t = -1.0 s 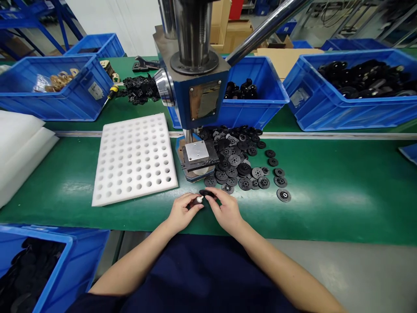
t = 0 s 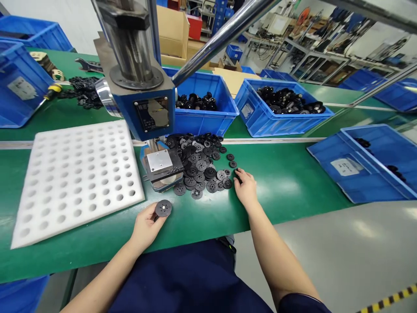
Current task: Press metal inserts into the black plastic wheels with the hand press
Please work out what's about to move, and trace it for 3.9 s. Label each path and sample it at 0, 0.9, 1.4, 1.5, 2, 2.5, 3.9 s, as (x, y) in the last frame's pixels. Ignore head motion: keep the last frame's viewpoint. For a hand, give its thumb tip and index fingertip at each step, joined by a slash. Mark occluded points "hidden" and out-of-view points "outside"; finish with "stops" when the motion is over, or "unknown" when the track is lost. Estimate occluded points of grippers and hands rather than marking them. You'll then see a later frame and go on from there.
flat black plastic wheel: (164, 209) (170, 209) (170, 212) (170, 213) (168, 216) (169, 217) (173, 215)
small black plastic wheel: (237, 173) (190, 210) (189, 210) (190, 210) (171, 215) (171, 216) (175, 214)
left hand: (167, 212)/(167, 209) (174, 215)/(172, 216) (174, 215)/(174, 214) (174, 215)/(175, 214) (173, 216)/(174, 213) (174, 218)/(176, 214) (172, 218)/(170, 213)
right hand: (236, 176)/(234, 171) (188, 213)/(189, 203) (185, 216)/(188, 202) (187, 213)/(189, 203) (169, 222)/(168, 209) (168, 223)/(170, 212) (176, 217)/(175, 203)

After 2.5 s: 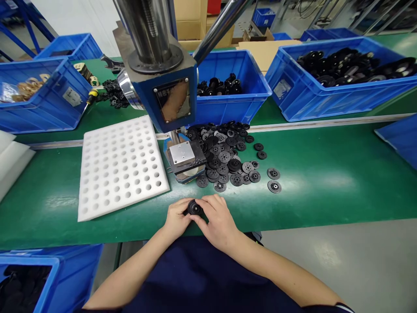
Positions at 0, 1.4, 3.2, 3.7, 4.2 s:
flat black plastic wheel: (193, 208) (197, 206) (182, 148) stops
small black plastic wheel: (195, 208) (199, 206) (183, 146) stops
steel press lever with red knob: (220, 29) (220, 29) hidden hidden (254, 142)
left hand: (198, 210)/(199, 205) (196, 209)/(194, 204) (185, 144)/(184, 140) stops
right hand: (192, 214)/(194, 203) (200, 209)/(199, 195) unknown

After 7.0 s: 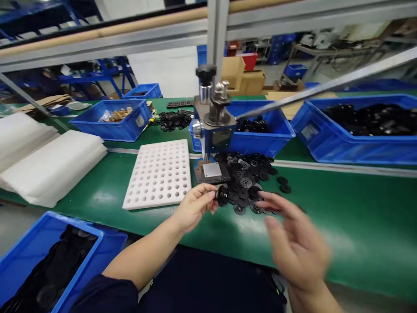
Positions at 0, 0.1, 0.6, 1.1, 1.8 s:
small metal insert: hidden (226, 215) (220, 222) (218, 226) (215, 230)
flat black plastic wheel: (222, 196) (224, 215) (218, 222) (219, 226) (222, 233)
small black plastic wheel: (224, 196) (226, 215) (220, 222) (222, 226) (226, 235)
left hand: (216, 190)/(218, 191) (219, 207)/(224, 213) (218, 219)/(215, 231) (214, 221)/(216, 222) (221, 231)/(220, 229)
right hand: (280, 225)/(281, 200) (240, 225)/(235, 208) (227, 229)/(224, 217) (227, 228)/(223, 220) (221, 241)/(218, 228)

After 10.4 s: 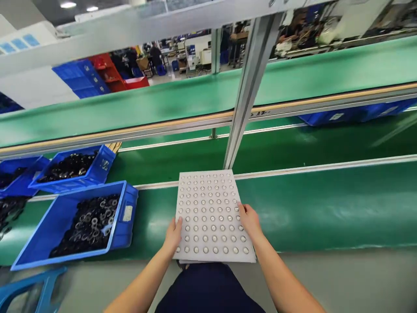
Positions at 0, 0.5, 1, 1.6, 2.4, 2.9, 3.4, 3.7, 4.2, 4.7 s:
white foam tray of metal inserts: (212, 215) (208, 210) (209, 211) (209, 211) (209, 210) (208, 209) (208, 209) (208, 209) (207, 215) (163, 243)
left hand: (182, 215)/(184, 218) (180, 218)/(181, 220) (180, 216)/(180, 223) (180, 216)/(180, 223) (180, 216)/(180, 221) (180, 216)/(180, 220) (180, 216)/(181, 220) (181, 209)/(179, 211) (180, 208)/(178, 211) (134, 261)/(139, 254)
right hand: (239, 202)/(239, 210) (234, 200)/(238, 211) (235, 200)/(238, 210) (235, 200)/(238, 210) (236, 201)/(238, 209) (236, 201)/(237, 209) (236, 200)/(237, 209) (235, 198)/(237, 207) (229, 198)/(234, 203) (181, 231)/(191, 221)

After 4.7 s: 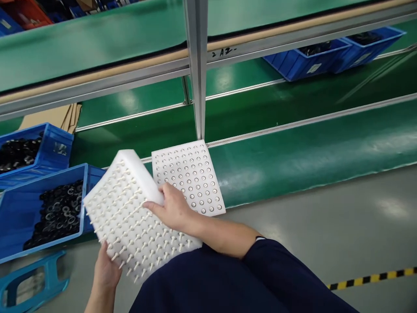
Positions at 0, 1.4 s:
white foam tray of metal inserts: (134, 217) outside
left hand: (107, 238)/(116, 230) outside
right hand: (145, 204)/(159, 193) outside

